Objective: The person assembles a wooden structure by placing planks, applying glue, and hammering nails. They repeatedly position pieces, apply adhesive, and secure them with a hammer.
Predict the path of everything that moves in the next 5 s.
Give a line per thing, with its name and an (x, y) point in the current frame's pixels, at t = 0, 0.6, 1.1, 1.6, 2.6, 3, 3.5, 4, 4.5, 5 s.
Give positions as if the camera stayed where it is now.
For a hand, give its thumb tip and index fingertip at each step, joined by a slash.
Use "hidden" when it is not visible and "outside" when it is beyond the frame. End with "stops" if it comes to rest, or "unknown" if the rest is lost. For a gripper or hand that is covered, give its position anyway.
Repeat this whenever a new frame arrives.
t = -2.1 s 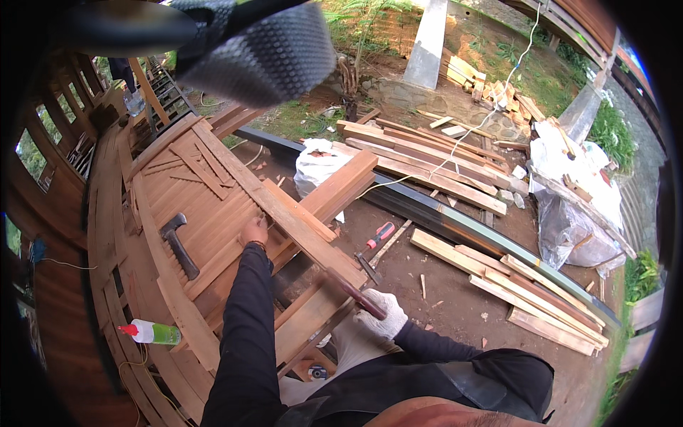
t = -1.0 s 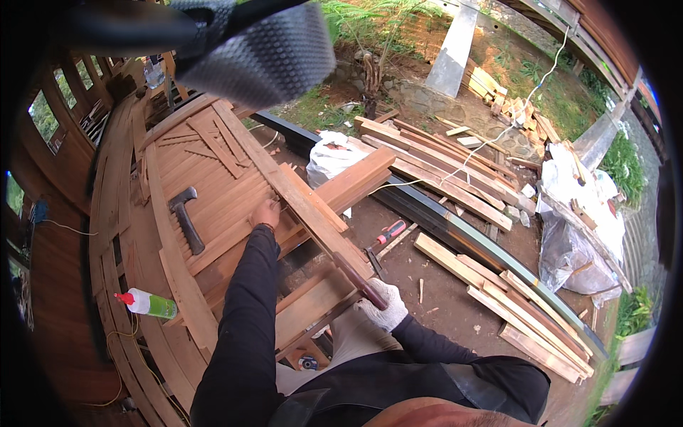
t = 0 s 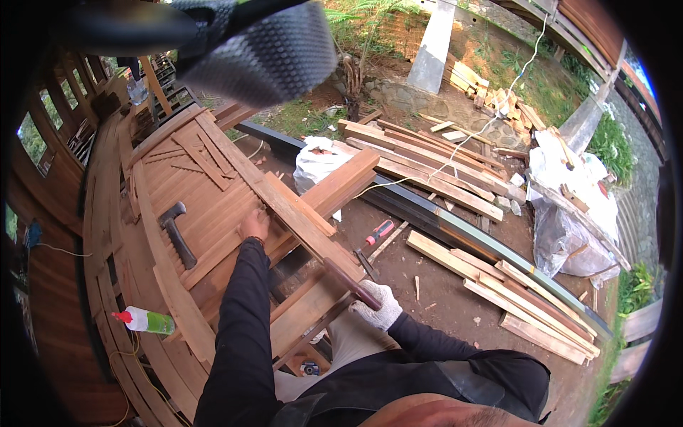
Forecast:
hand saw with dark red handle: (324, 262) (334, 266) (343, 275) (340, 271) (335, 270) (329, 261) (340, 272) (342, 231) (295, 197) (293, 199)
left hand: (268, 217)/(259, 212) (268, 216)/(258, 211) (272, 215)/(260, 210) (272, 216)/(259, 211) (269, 223)/(260, 214) (264, 217)/(256, 208) (267, 217)/(255, 210) (266, 219)/(256, 216) (259, 214)/(249, 211) (255, 205)/(240, 196)
right hand: (354, 308)/(357, 298) (362, 312)/(365, 303) (371, 316)/(374, 307) (369, 314)/(372, 307) (361, 313)/(365, 303) (362, 307)/(364, 299) (363, 310)/(365, 302) (359, 284)/(366, 275) (308, 236)/(310, 222) (309, 237)/(311, 227)

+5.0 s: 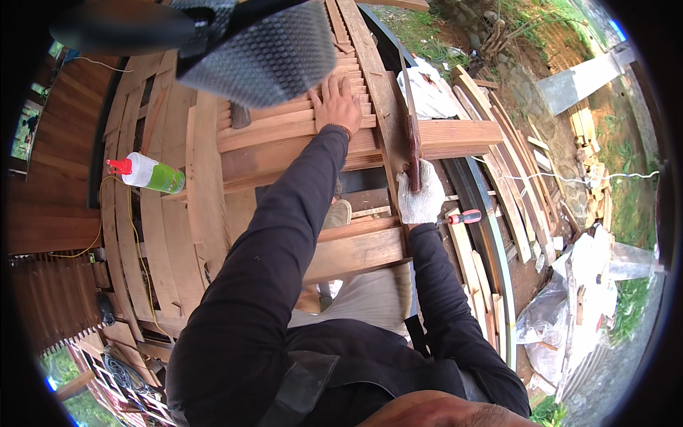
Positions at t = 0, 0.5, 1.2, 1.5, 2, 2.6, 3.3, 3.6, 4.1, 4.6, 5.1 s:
hand saw with dark red handle: (412, 123) (409, 125) (409, 122) (408, 124) (409, 125) (409, 123) (408, 119) (409, 122) (403, 117) (333, 118) (306, 101)
left hand: (355, 96)/(345, 76) (354, 95)/(346, 79) (363, 125)/(359, 111) (364, 126)/(360, 115) (367, 126)/(365, 112) (368, 126)/(368, 113) (372, 123)/(373, 111) (359, 127)/(358, 112) (366, 184)/(361, 170) (314, 234)/(300, 227) (317, 243)/(302, 235)
right hand: (401, 173)/(410, 164) (400, 175)/(408, 167) (398, 172)/(408, 164) (399, 173)/(409, 163) (398, 175)/(410, 164) (403, 172)/(413, 163) (402, 166)/(411, 161) (401, 170)/(412, 161) (398, 166)/(408, 160) (346, 158)/(345, 146) (297, 117)/(301, 95)

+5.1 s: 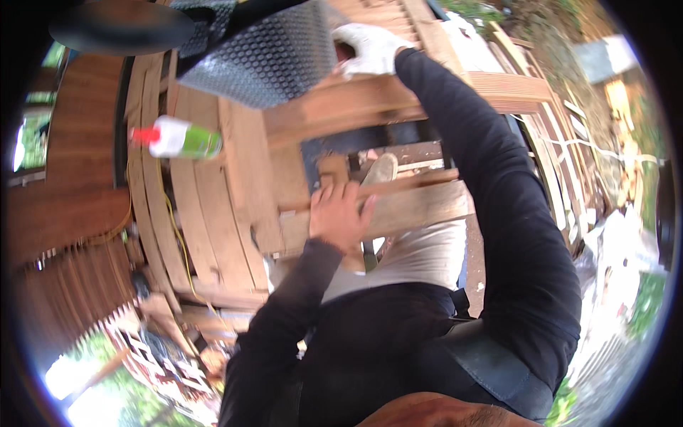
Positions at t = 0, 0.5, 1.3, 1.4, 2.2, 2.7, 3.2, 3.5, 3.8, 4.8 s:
hand saw with dark red handle: (341, 51) (321, 30) stops
thin wooden slat: hidden outside hidden hidden outside (466, 135) (399, 110) (350, 84) (343, 85) (338, 83)
left hand: (369, 199)/(351, 192) (359, 206)/(344, 190) (367, 208)/(352, 192) (367, 207)/(353, 192) (367, 202)/(352, 187) (353, 177)/(334, 179) (359, 174)/(341, 177) (346, 124)/(326, 98) (326, 97)/(314, 69) (321, 99)/(313, 78)
right hand: (334, 68)/(335, 47) (358, 13)/(365, 6) (440, 57)/(446, 41) (459, 53)/(466, 49) (373, 12)/(376, 11) (522, 167)/(518, 165) (491, 115)/(494, 116) (443, 70)/(443, 72) (426, 68)/(425, 71) (407, 62)/(411, 65)

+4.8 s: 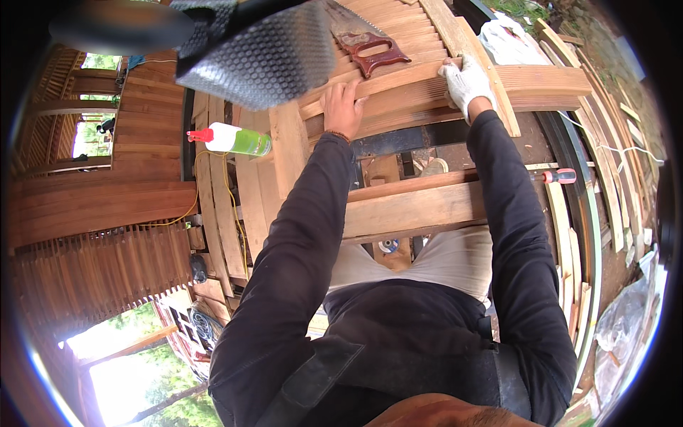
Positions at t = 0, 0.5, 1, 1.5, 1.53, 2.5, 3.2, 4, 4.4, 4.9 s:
hand saw with dark red handle: (361, 38) (361, 38) (361, 38) (361, 38) (361, 38) (361, 38) (361, 38) (361, 38) (361, 38) (386, 33)
dark hatchet-style hammer: (310, 59) (310, 59) (310, 59) (309, 41) (309, 44) (509, 125) (497, 120) (426, 68) (315, 54) (313, 65)
thin wooden slat: (379, 85) (386, 85) (396, 89) (399, 99) (415, 82) (388, 88) (386, 87) (387, 88) (406, 87) (388, 88)
left hand: (366, 101)/(357, 82) (377, 97)/(363, 83) (386, 105)/(369, 80) (378, 109)/(366, 94) (376, 113)/(363, 96) (382, 96)/(372, 79) (383, 97)/(371, 81) (385, 99)/(364, 81) (387, 110)/(373, 87) (381, 100)/(370, 82)
right hand: (442, 64)/(450, 67) (496, 92)/(510, 81) (319, 76)/(331, 53) (315, 77)/(323, 75) (319, 86)/(327, 83) (502, 153)/(505, 118) (494, 140)/(495, 110) (434, 99)/(432, 64) (310, 71)/(319, 61) (382, 61)/(387, 42)

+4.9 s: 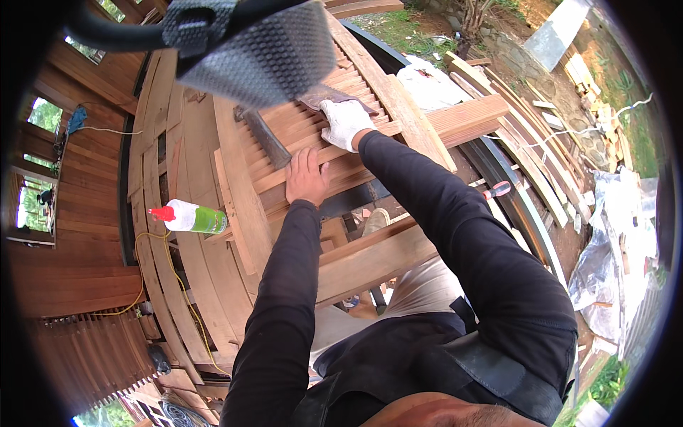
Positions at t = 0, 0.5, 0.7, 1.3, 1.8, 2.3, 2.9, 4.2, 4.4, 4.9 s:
hand saw with dark red handle: (329, 99) (465, 82) (495, 152) (455, 191) (452, 217) (453, 216) (456, 223) (442, 193) (443, 192) (463, 226)
thin wooden slat: (331, 153) (330, 150) (321, 151) (321, 153) (315, 153) stops
left hand: (326, 165)/(314, 148) (337, 158)/(327, 139) (376, 131)/(365, 124) (384, 117)/(372, 122) (381, 117)/(368, 124) (384, 118)/(373, 123) (382, 119)/(372, 124) (385, 130)/(371, 125) (382, 133)/(367, 120) (382, 130)/(367, 117)
right hand: (325, 127)/(328, 108) (486, 161)/(491, 114) (487, 225)/(514, 174) (461, 253)/(472, 236) (462, 276)/(470, 260) (463, 272)/(469, 258) (462, 276)/(467, 262) (454, 255)/(460, 241) (453, 251)/(459, 238) (469, 277)/(473, 267)

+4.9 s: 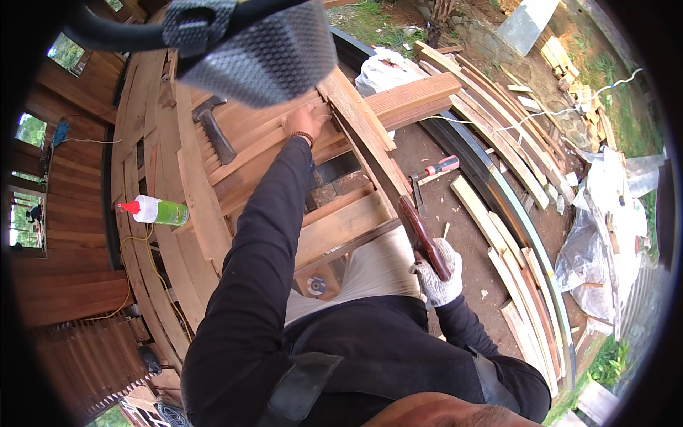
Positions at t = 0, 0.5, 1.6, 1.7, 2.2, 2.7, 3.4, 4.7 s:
hand saw with dark red handle: (400, 201) (385, 180) (419, 201) (426, 188) (387, 110) (361, 64) (356, 74) (356, 78)
thin wooden slat: (268, 143) (270, 143) (272, 139) (271, 142) (273, 143) (273, 148) (273, 149) (276, 162)
left hand: (329, 116)/(316, 106) (329, 118)/(318, 107) (331, 118)/(315, 110) (334, 122)/(318, 113) (328, 113)/(317, 109) (318, 101)/(303, 89) (320, 100)/(306, 90) (325, 90)/(311, 77)
right hand: (410, 252)/(416, 242) (400, 239)/(408, 227) (426, 264)/(437, 250) (431, 256)/(443, 240) (396, 176)/(405, 159) (356, 103)/(366, 92) (350, 100)/(360, 92) (352, 101)/(360, 93)

